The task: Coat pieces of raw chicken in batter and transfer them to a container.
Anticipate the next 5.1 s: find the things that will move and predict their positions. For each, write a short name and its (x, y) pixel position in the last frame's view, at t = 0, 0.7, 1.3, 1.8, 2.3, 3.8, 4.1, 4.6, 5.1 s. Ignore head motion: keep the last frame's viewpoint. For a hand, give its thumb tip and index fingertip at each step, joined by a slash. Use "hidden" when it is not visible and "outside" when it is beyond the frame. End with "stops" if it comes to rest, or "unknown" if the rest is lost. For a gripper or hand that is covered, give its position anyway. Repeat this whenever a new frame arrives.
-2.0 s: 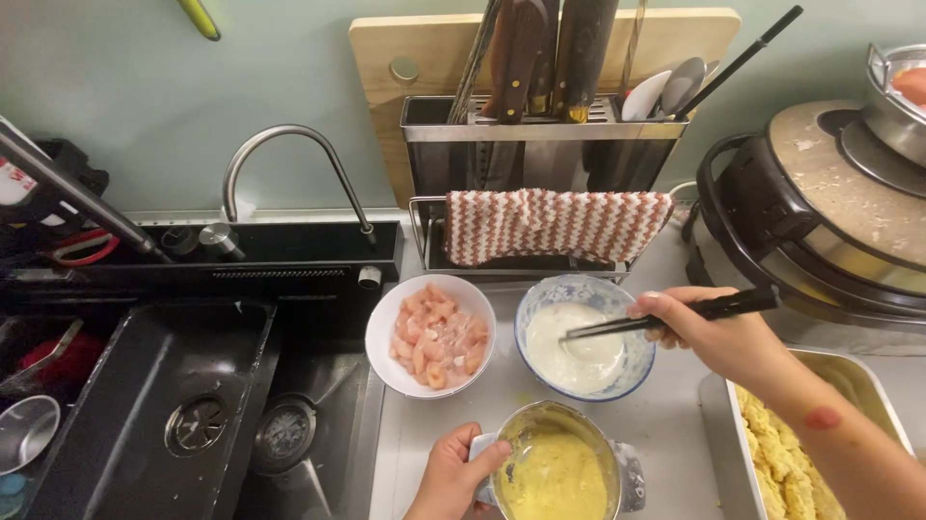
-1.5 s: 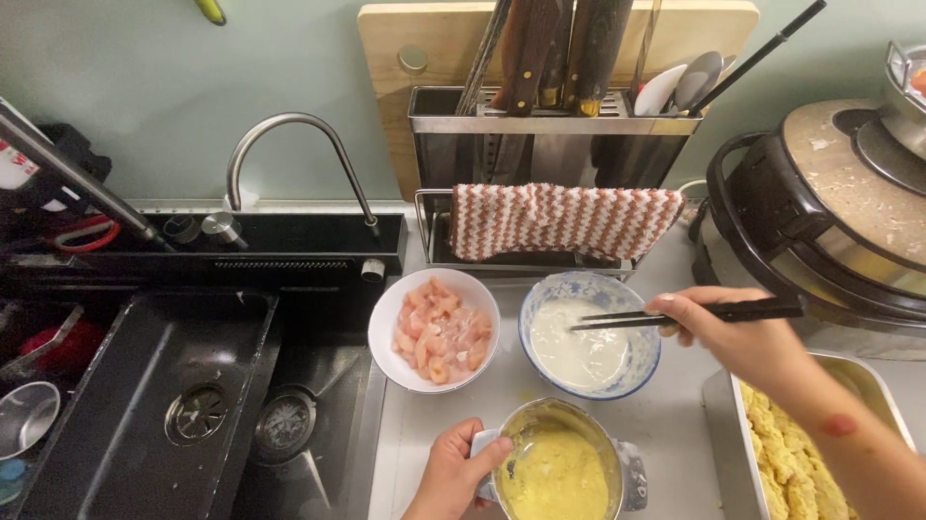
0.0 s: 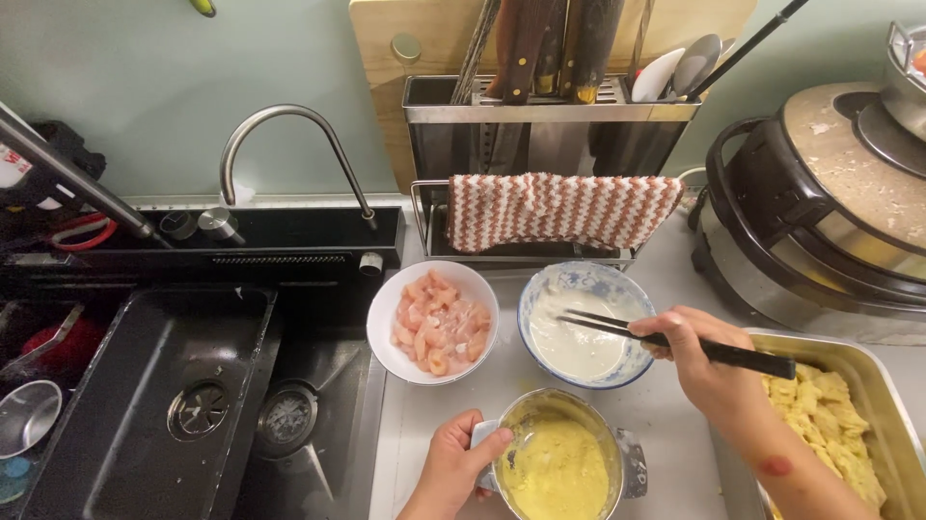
pair of black chopsticks: (674, 342) (706, 331) (701, 313) (798, 314) (815, 318) (743, 389) (767, 268) (569, 238) (547, 247)
small steel pot of yellow crumbs: (557, 456) (555, 458) (554, 458) (554, 457) (552, 456) (530, 373) (574, 434) (543, 395) (577, 438)
chicken strip: hidden (549, 308) (549, 302) (617, 289) (617, 290) (527, 402) (571, 470) (550, 416) hidden
left hand: (506, 431)/(494, 445) (505, 431)/(492, 446) (505, 430)/(492, 445) (505, 429)/(493, 442) (503, 438)/(494, 448) (474, 371)/(473, 371) (513, 401)/(509, 393) (488, 387)/(496, 370) (519, 402)/(518, 400)
right hand: (663, 315)/(641, 326) (679, 323)/(670, 312) (758, 280)/(706, 308) (882, 279)/(809, 306) (909, 283)/(822, 314) (783, 367)/(742, 385) outside/(811, 271) (545, 179)/(571, 239) (610, 476)/(568, 447)

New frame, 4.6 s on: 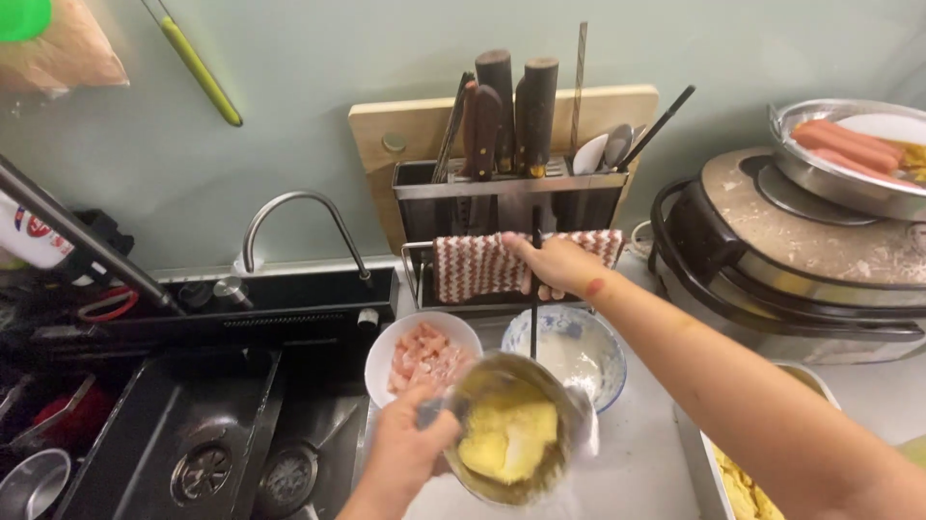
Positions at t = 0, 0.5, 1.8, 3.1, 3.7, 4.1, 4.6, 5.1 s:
pair of black chopsticks: (535, 289) (515, 301) stops
small steel pot of yellow crumbs: (511, 428) (541, 464) (549, 514) (546, 492) stops
left hand: (462, 423)/(469, 407) (489, 435)/(488, 432) (503, 488)/(495, 494) (498, 473)/(492, 480) stops
right hand: (505, 240)/(532, 289) (570, 496)/(532, 472) outside outside outside/(513, 512) outside/(512, 514) outside/(514, 515) outside/(505, 503)

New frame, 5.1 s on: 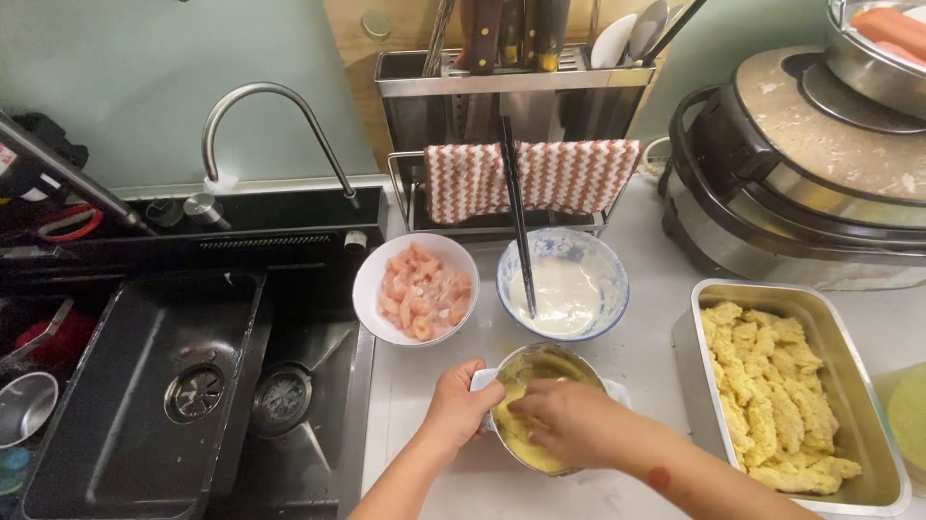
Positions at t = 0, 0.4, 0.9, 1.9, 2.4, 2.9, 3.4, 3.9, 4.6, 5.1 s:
pair of black chopsticks: (518, 217) (518, 217) (518, 217) (518, 217) (518, 217) (623, 222) (656, 236) (646, 275) (691, 244) (652, 289)
small steel pot of yellow crumbs: (548, 409) (545, 411) (554, 408) (567, 405) (546, 392) stops
white bowl of raw chicken: (415, 289) (415, 289) (415, 289) (415, 289) (415, 289) (415, 289) (415, 289) (415, 289) (418, 290) (435, 276)
left hand: (500, 385)/(494, 393) (501, 387)/(494, 395) (498, 389)/(492, 385) (505, 389)/(501, 392) (493, 384)/(488, 389) (497, 376)/(489, 388) (498, 377)/(493, 390) (497, 376)/(492, 389) (402, 334)/(407, 329) (420, 328)/(402, 307)
right hand: (533, 443)/(509, 417) (543, 431)/(517, 409) (548, 435)/(528, 416) (714, 353)/(706, 338) (548, 298)/(548, 298) (592, 191)/(606, 233) (632, 226)/(620, 229) (617, 264)/(608, 263) (665, 233)/(653, 236) (612, 291)/(597, 281)

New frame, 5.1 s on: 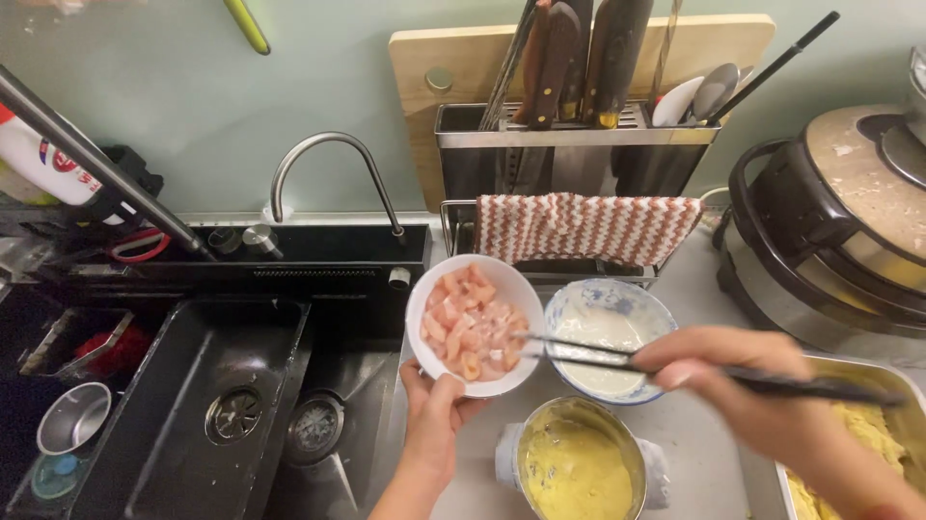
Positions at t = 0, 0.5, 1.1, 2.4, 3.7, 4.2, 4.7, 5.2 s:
pair of black chopsticks: (709, 370) (729, 386) (751, 371) (724, 342) (727, 322) (724, 336) (766, 329) (766, 333)
white bowl of raw chicken: (475, 325) (521, 313) (517, 312) (455, 339) stops
chicken strip: hidden (576, 313) (602, 320) (612, 337) (595, 332) (565, 317) (595, 354) (593, 337)
left hand: (455, 379)/(438, 353) (503, 369)/(463, 326) (502, 369)/(458, 326) (437, 387)/(449, 369) (511, 428)/(519, 454) stops
right hand: (664, 368)/(647, 353) (666, 378)/(658, 357) (686, 362)/(683, 348) (691, 319)/(680, 327) (702, 298)/(688, 313) (747, 298)/(698, 325) (744, 297)/(729, 317) (783, 289)/(733, 327)

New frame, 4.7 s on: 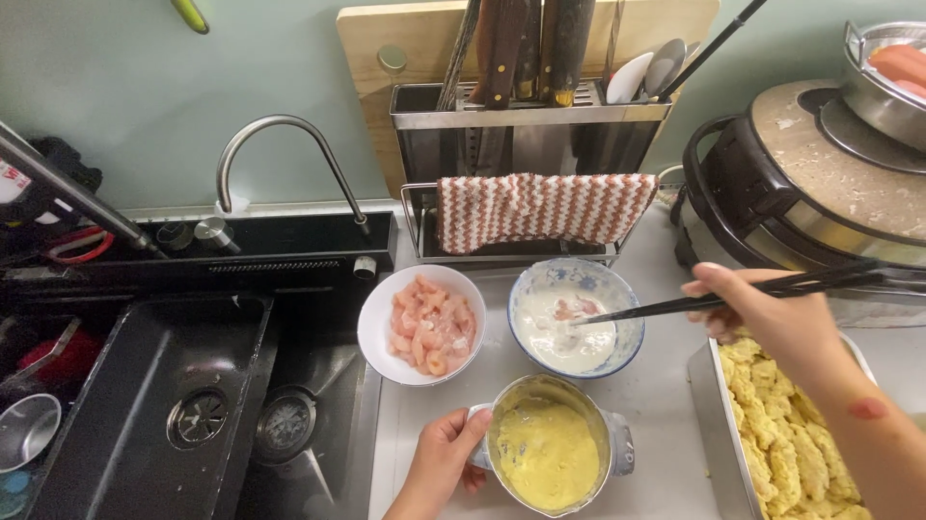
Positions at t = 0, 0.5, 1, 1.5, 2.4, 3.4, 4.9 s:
pair of black chopsticks: (723, 299) (724, 303) (782, 307) (795, 316) (742, 374) (560, 247) (545, 262)
small steel pot of yellow crumbs: (547, 443) (547, 443) (558, 445) (560, 444) (527, 354) (545, 408) (560, 479)
chicken strip: (564, 334) (562, 317) (599, 282) (617, 290) (526, 366) (554, 411) hidden
left hand: (483, 414)/(495, 435) (485, 414)/(492, 438) (511, 421)/(501, 429) (499, 421)/(484, 418) (465, 343)/(448, 334) (474, 376)/(470, 357) (514, 431)/(503, 423)
right hand: (702, 270)/(689, 289) (738, 260)/(693, 299) (822, 268)/(759, 296) (823, 272)/(759, 301) (748, 336)/(710, 356) (535, 227)/(571, 249) (547, 511)/(513, 474)

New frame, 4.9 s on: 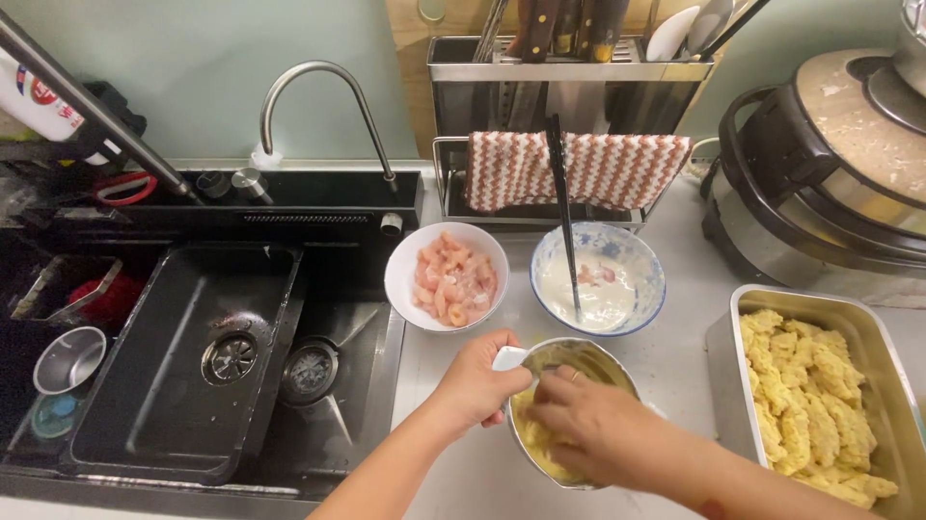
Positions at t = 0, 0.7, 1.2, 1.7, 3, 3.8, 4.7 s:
small steel pot of yellow crumbs: (574, 410) (566, 423) (556, 419) (556, 417) (562, 418) (561, 419) (560, 398)
left hand: (529, 377)/(519, 368) (522, 393)/(514, 386) (514, 387)/(507, 382) (513, 388)/(505, 383) (519, 384)/(512, 381) (523, 383)/(517, 368) (515, 379)/(508, 374)
right hand: (557, 452)/(525, 417) (560, 481)/(527, 456) (549, 471)/(517, 444) (550, 460)/(514, 438) (545, 463)/(517, 443) (572, 411)/(544, 396) (800, 294)/(805, 267)

